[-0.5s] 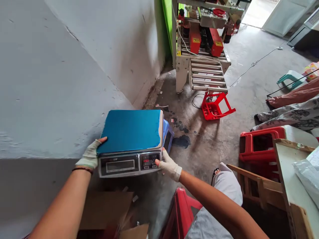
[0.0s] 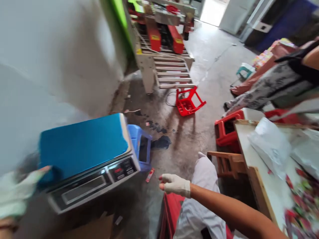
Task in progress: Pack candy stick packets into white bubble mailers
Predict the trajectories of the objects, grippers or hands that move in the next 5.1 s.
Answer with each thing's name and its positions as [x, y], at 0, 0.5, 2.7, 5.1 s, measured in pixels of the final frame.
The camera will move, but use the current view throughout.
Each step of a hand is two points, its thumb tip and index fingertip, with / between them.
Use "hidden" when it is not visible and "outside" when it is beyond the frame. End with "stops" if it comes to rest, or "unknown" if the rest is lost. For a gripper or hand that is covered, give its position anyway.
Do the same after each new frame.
right hand: [157, 188]/[157, 179] outside/[295, 235] unknown

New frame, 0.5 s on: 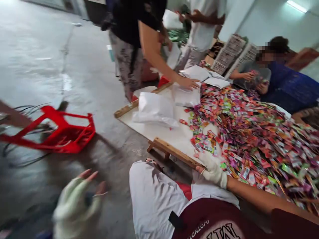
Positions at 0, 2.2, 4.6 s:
right hand: [198, 171]/[194, 159] [286, 122]/[289, 118] [237, 116]/[239, 108]

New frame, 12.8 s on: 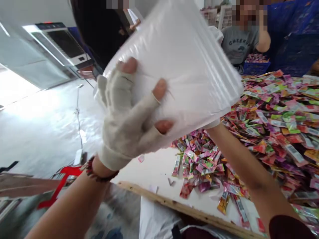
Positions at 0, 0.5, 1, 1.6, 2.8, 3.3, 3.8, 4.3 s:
stack of clear plastic bags: [172, 73] [145, 155] [137, 151] [129, 151] stops
bunch of candy stick packets: hidden hidden hidden hidden [179, 162] [178, 162] [180, 180] [183, 149]
left hand: [169, 126]/[161, 89] [168, 160]/[163, 146] [161, 161]/[156, 145] [184, 160]/[188, 149] [179, 167]/[181, 160] [172, 169]/[177, 163] [181, 186]/[177, 185] [183, 158]/[183, 152]

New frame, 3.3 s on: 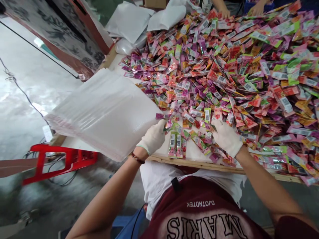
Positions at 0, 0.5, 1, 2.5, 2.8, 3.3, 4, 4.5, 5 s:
bunch of candy stick packets: [168, 125] [172, 141] [173, 111] [174, 111] [166, 99] [163, 102] [173, 116] [183, 104] [164, 102]
bunch of candy stick packets: hidden hidden [196, 119] [218, 119] [201, 115] [204, 112] hidden hidden [221, 117]
left hand: [163, 132]/[167, 126] [173, 146]/[169, 146] [174, 120]/[173, 114] [170, 117]/[169, 114] [166, 108]/[165, 102] [162, 109]/[161, 107] [168, 118]/[170, 115] [180, 108]/[185, 107] [172, 110]/[172, 107]
right hand: [213, 132]/[208, 127] [197, 142]/[199, 131] [197, 126]/[195, 119] [220, 125]/[220, 119] [206, 119]/[201, 111] [204, 116]/[203, 113] unknown

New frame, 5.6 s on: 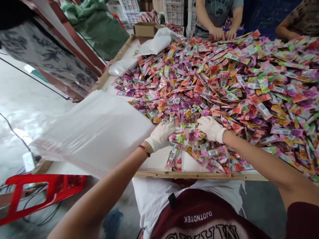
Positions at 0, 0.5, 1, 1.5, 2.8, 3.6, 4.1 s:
bunch of candy stick packets: [174, 134] [168, 123] [155, 126] [179, 138] [180, 148] [183, 144] hidden
bunch of candy stick packets: [199, 131] [193, 130] hidden hidden hidden hidden hidden
white bubble mailer: hidden hidden hidden hidden [157, 137] [157, 131] [161, 124]
left hand: [172, 139]/[176, 134] [165, 127]/[167, 123] [168, 129]/[169, 126] [169, 142]/[169, 132] [173, 141]/[177, 143] [179, 143]/[179, 139] [179, 144]/[180, 144]
right hand: [204, 135]/[199, 130] [197, 138]/[191, 133] unknown

